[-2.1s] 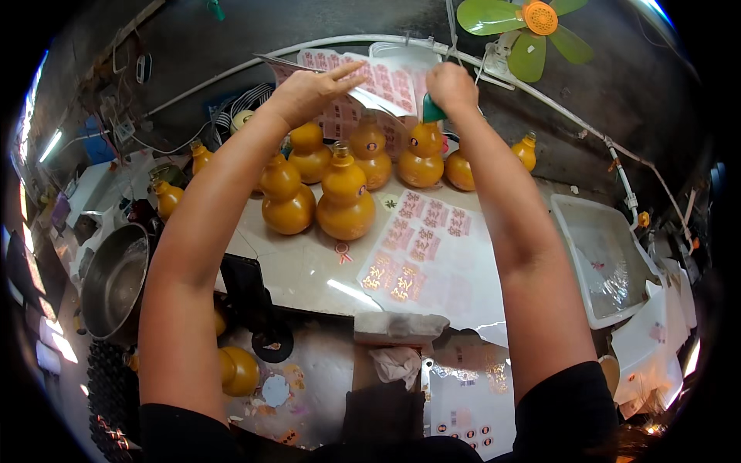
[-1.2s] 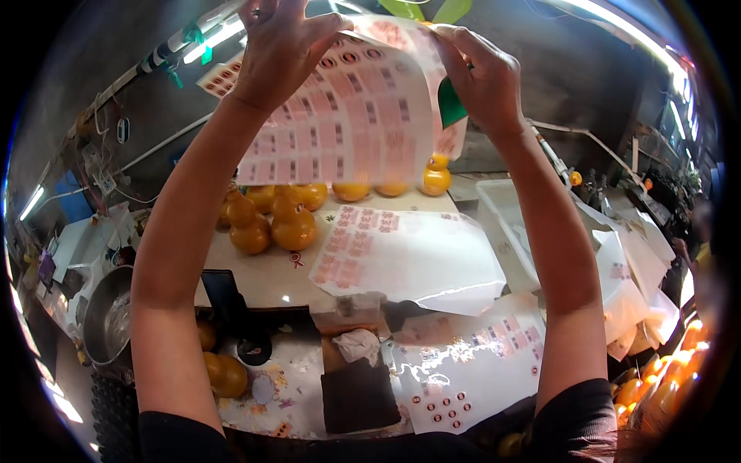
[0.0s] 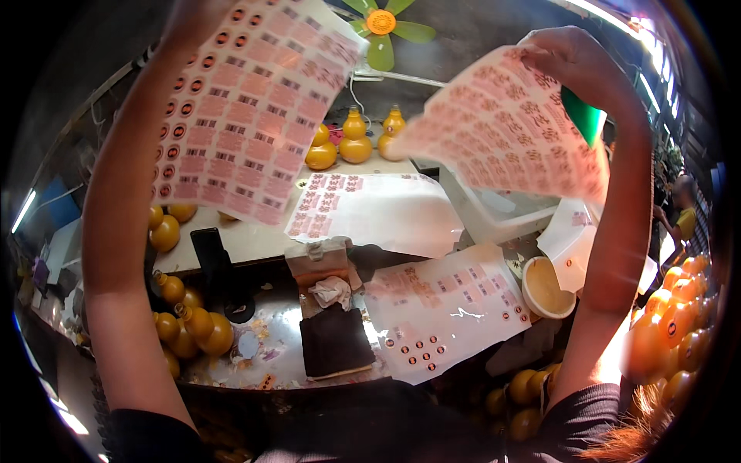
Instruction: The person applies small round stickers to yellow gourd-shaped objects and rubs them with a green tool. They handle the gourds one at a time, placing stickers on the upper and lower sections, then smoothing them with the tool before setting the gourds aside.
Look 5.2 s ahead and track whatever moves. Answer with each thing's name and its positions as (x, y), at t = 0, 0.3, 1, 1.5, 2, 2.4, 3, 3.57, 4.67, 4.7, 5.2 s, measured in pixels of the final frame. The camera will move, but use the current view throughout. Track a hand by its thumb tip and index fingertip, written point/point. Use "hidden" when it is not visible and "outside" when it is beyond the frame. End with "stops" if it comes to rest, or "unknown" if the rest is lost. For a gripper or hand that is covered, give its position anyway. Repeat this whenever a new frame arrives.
decal sheet with round logos and barcodes: (243, 110) (286, 76) (427, 215) (538, 200) (483, 186) hidden hidden (463, 171) hidden hidden hidden
decal sheet with gold characters: (509, 127) (401, 149) (440, 150) (541, 152) (515, 174) (499, 176) (501, 173) (504, 190) (502, 184) stops
green squeegee card: (582, 116) (524, 94) (539, 95) (579, 129) (548, 158) (536, 197) (537, 200) (537, 207) (487, 189) (479, 187) (409, 302)
left hand: outside outside (373, 26)/outside (244, 182)/(238, 133) (255, 222)/(251, 194) (269, 233)/(264, 208) (304, 243)/(304, 218) (324, 239)/(319, 216) (296, 291)/(300, 254) (304, 302)/(310, 265) (253, 395)/(241, 375)
right hand: (524, 62)/(523, 60) (459, 38)/(455, 17) (503, 53)/(506, 57) (560, 104)/(562, 102) (548, 133)/(550, 116) (514, 204)/(515, 182) (514, 204)/(507, 194) (523, 191)/(534, 192) (496, 146)/(476, 156) (491, 144)/(469, 154) (388, 266)/(375, 269)

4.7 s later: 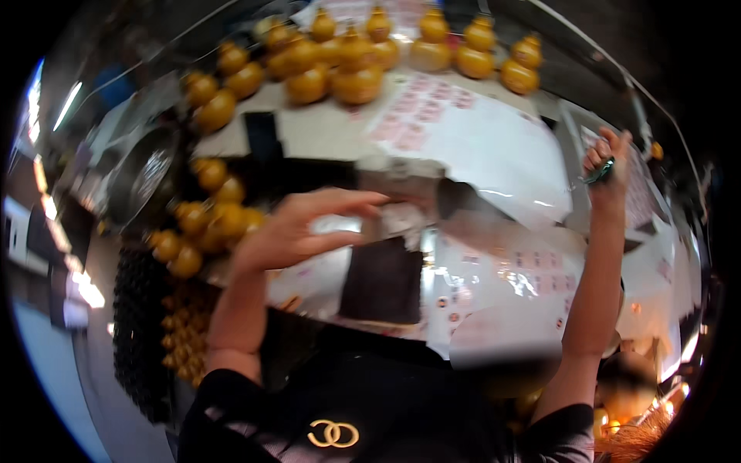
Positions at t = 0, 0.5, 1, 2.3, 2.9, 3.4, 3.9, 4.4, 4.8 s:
green squeegee card: (599, 172) (477, 269) (445, 284) (474, 314) (452, 314) (443, 326) (404, 331) (424, 306) (418, 314)
yellow gourd-shaped bottle: (179, 255) (179, 255) (179, 255) (139, 172) (138, 187) (122, 185) (200, 198) (388, 228) (386, 226)
left hand: (358, 243)/(380, 196) (267, 314)/(261, 290) (153, 253)/(142, 245) (134, 169)/(131, 166) (138, 179)/(136, 172) (96, 178)/(95, 175) unknown
right hand: (628, 133)/(602, 130) (471, 218)/(455, 216) (438, 227)/(425, 215) (484, 263)/(477, 256) (458, 262)/(453, 257) (452, 272)/(445, 268) (394, 272)/(399, 255) (388, 256)/(411, 223) (385, 263)/(408, 224)

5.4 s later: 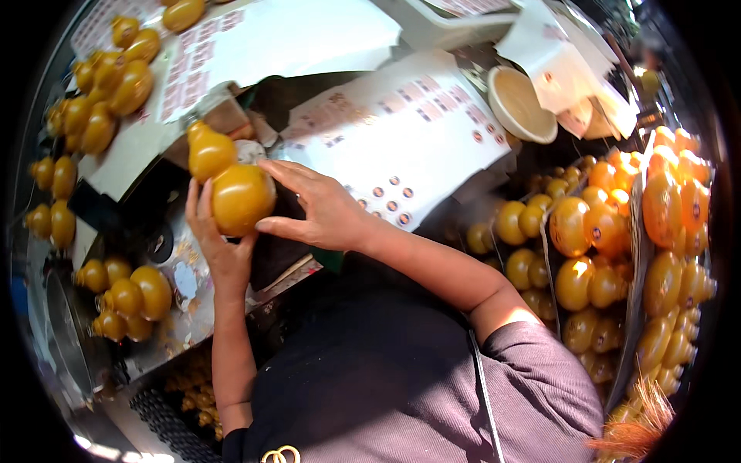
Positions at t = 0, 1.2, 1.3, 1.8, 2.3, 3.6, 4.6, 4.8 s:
green squeegee card: (330, 259) hidden hidden (444, 253) (451, 219) (304, 186) (297, 188) (295, 188)
round blue and gold sticker: hidden (422, 199) (422, 199) (428, 200) (421, 164) (231, 156) stops
left hand: (256, 218)/(211, 179) (262, 219)/(203, 185) (262, 219)/(202, 187) (264, 216)/(204, 182) (280, 229)/(200, 184) (209, 159)/(211, 145) stops
right hand: (275, 223)/(274, 162) (455, 159)/(441, 142) (463, 179)/(448, 161) (438, 203)/(437, 214) (423, 172)/(430, 177) (226, 157)/(248, 143) (225, 153)/(243, 147) (224, 149)/(241, 146)

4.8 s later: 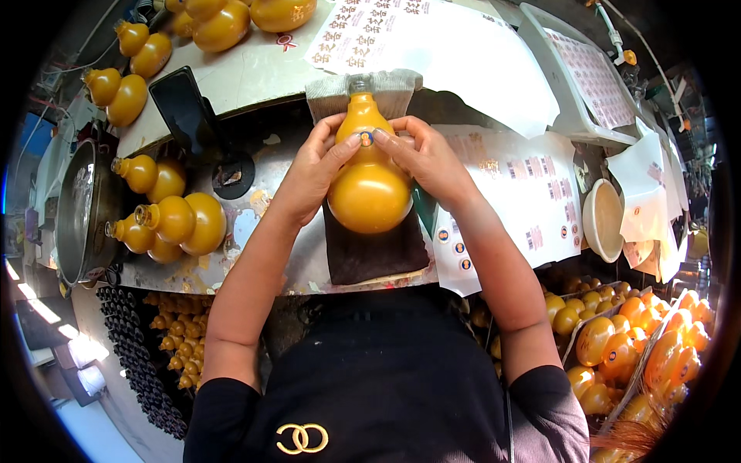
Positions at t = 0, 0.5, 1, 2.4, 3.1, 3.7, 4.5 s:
green squeegee card: (424, 208) (422, 210) (423, 207) (428, 209) (422, 207) (425, 168) (364, 145)
left hand: (357, 134)/(355, 120) (357, 134)/(355, 121) (354, 130)/(356, 121) (354, 126)/(360, 118) (348, 120)/(364, 119) (365, 140)/(366, 121) (332, 140)/(345, 123)
right hand: (378, 135)/(381, 137) (376, 134)/(381, 138) (375, 131)/(381, 138) (373, 135)/(383, 142) (381, 128)/(379, 138) (442, 119)/(416, 133) (387, 161)/(374, 154)

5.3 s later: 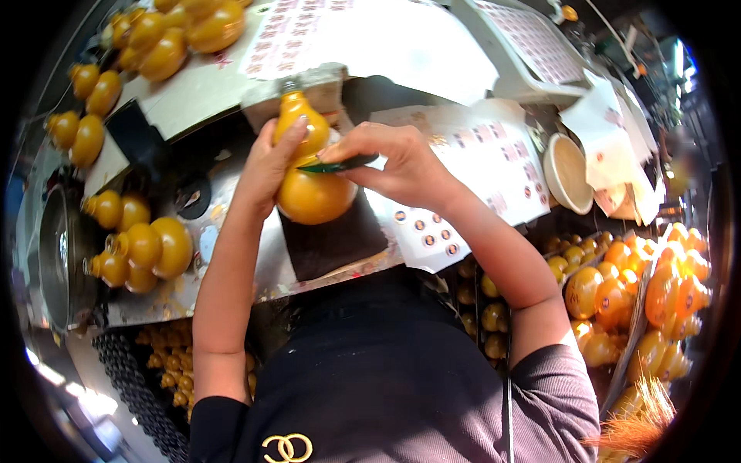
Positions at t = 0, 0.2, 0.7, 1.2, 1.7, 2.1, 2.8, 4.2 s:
green squeegee card: (338, 166) (468, 169) (464, 216) (468, 237) (486, 262) (497, 268) (392, 226) (386, 229)
gold character decal: hidden hidden hidden (462, 177) (480, 224) (481, 212) (316, 181) (316, 181)
left hand: (302, 118)/(303, 119) (304, 117)/(302, 123) (245, 144)/(258, 135) (236, 187)/(242, 166) (240, 197)/(242, 175) (260, 195)/(258, 172) (299, 193)/(279, 158) (300, 198)/(284, 157)
right hand: (345, 175)/(331, 160) (484, 136)/(472, 142) (465, 170)/(457, 157) (474, 200)/(464, 177) (490, 230)/(488, 241) (487, 215)/(487, 214) (347, 177)/(349, 170) (339, 189)/(345, 157)

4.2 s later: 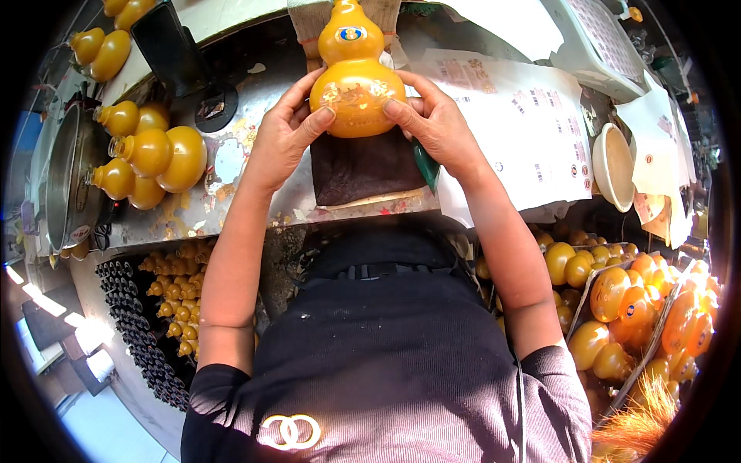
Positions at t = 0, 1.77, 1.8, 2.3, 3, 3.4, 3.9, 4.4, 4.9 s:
green squeegee card: (426, 166) (430, 130) (432, 127) (383, 139) (426, 138) (421, 149) (429, 158) (433, 151) (439, 160)
left hand: (335, 110)/(324, 72) (330, 98)/(326, 74) (329, 97)/(326, 73) (333, 93)/(332, 72) (320, 86)/(323, 60) (342, 90)/(334, 72) (316, 84)/(328, 74) (311, 84)/(328, 76) (307, 85)/(330, 74)
right hand: (382, 108)/(391, 83) (429, 120)/(440, 112) (427, 122)/(440, 112) (384, 151)/(383, 130) (444, 113)/(425, 118) (386, 80)/(382, 85) (401, 89)/(387, 86) (394, 89)/(380, 87) (394, 98)/(381, 86)

